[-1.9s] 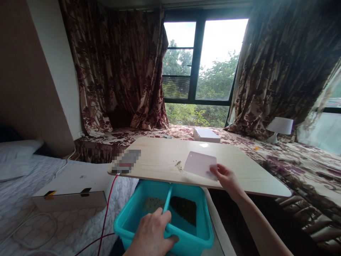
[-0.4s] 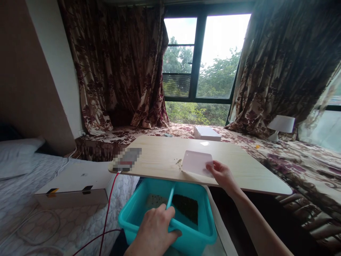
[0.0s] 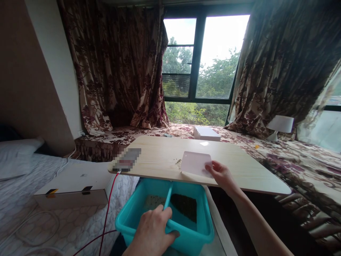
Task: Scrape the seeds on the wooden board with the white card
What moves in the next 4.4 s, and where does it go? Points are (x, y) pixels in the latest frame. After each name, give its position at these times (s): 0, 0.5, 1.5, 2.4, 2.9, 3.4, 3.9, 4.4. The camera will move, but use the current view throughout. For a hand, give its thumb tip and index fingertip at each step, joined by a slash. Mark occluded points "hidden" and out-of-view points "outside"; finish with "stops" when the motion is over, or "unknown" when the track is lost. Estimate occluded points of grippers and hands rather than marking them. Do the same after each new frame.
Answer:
white plastic card: (197, 164) (195, 167) (201, 169) (204, 168) (197, 175) (209, 157) (204, 159) (204, 159)
teal two-compartment bin: (167, 214) (167, 214) (196, 216) (196, 217) (193, 210) (189, 208) (188, 212) (188, 211)
left hand: (173, 233)/(168, 224) (173, 233)/(169, 224) (203, 245)/(196, 227) (205, 248)/(196, 230) (191, 220)/(194, 223) (187, 224)/(189, 225) (199, 240)/(188, 225) (200, 238)/(189, 223)
right hand: (205, 164)/(204, 165) (204, 166)/(203, 168) (211, 170)/(208, 170) (214, 169)/(212, 168) (209, 174)/(205, 173) (216, 161)/(214, 161) (213, 163)/(213, 167) (212, 163)/(213, 168)

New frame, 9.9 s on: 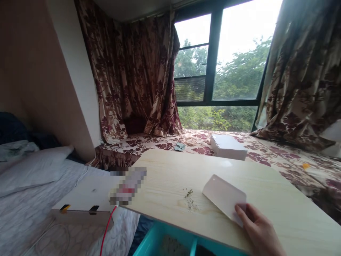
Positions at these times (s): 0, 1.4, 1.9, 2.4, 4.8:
white plastic card: (224, 198) (227, 202) (226, 200) (227, 200) (211, 212)
right hand: (235, 207)/(236, 212) (239, 209)/(237, 209) (239, 208)/(237, 209) (240, 209)/(237, 208) (227, 223)/(226, 227)

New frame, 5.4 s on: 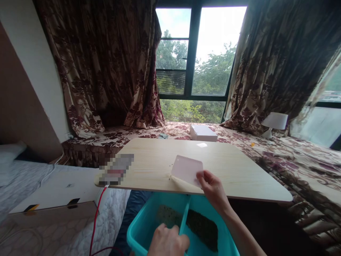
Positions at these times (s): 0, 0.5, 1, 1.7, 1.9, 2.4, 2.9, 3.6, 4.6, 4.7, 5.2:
white plastic card: (187, 171) (184, 174) (185, 170) (184, 170) (181, 180) (201, 171) (201, 174) (197, 173) (195, 178) (196, 175) (190, 184)
teal two-compartment bin: (182, 228) (183, 222) (183, 223) (182, 226) (180, 228) (164, 230) (161, 230) (159, 231) (161, 231) (169, 231) (188, 233)
left hand: (178, 243)/(180, 247) (179, 244)/(180, 246) (179, 245)/(181, 249) (180, 254)/(180, 250) outside/(177, 251) outside/(161, 254) outside/(160, 251) outside/(158, 253) outside/(162, 249) outside/(169, 248) outside/(185, 255)
right hand: (197, 173)/(196, 179) (195, 175)/(194, 181) (195, 172)/(197, 181) (193, 172)/(194, 179) (192, 180)/(193, 186) (212, 175)/(209, 176) (211, 176)/(209, 179) (209, 176)/(206, 178) (207, 179)/(204, 182) (209, 178)/(205, 179) (203, 184)/(201, 187)

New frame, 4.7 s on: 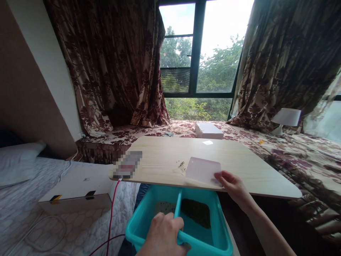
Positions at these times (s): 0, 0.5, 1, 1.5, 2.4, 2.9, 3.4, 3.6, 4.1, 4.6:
white plastic card: (203, 171) (197, 178) (205, 167) (198, 168) (193, 173) (206, 164) (185, 153) (178, 156) (186, 167) (196, 154)
teal two-compartment bin: (178, 220) (196, 224) (191, 223) (183, 221) (185, 220) stops
left hand: (183, 245)/(179, 235) outside/(194, 243) (191, 255)/(187, 244) (188, 255)/(181, 239) outside/(186, 239) (182, 236)/(183, 237) stops
right hand: (216, 173)/(212, 174) (210, 179)/(208, 182) (215, 171)/(212, 171) (209, 170)/(206, 173) (203, 174)/(201, 176) (215, 167)/(212, 168) (196, 156)/(190, 154) (186, 156)/(180, 156) (194, 172)/(191, 175) (206, 158)/(199, 155)

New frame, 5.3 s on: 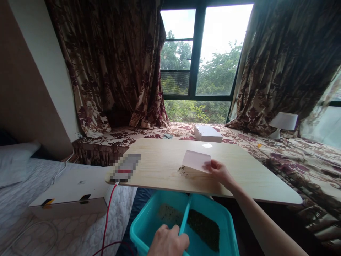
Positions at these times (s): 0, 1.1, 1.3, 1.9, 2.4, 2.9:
white plastic card: (197, 161) (197, 166) (203, 169) (204, 173) (201, 175) (205, 175)
left hand: (178, 243)/(180, 247) (180, 245)/(180, 246) (180, 245)/(180, 247) outside/(180, 250) outside/(181, 252) outside/(180, 252)
right hand: (205, 165)/(204, 165) (207, 170)/(207, 171) (213, 173)/(211, 172) (214, 177)/(213, 179) (213, 178)/(211, 179) (216, 182)/(214, 182)

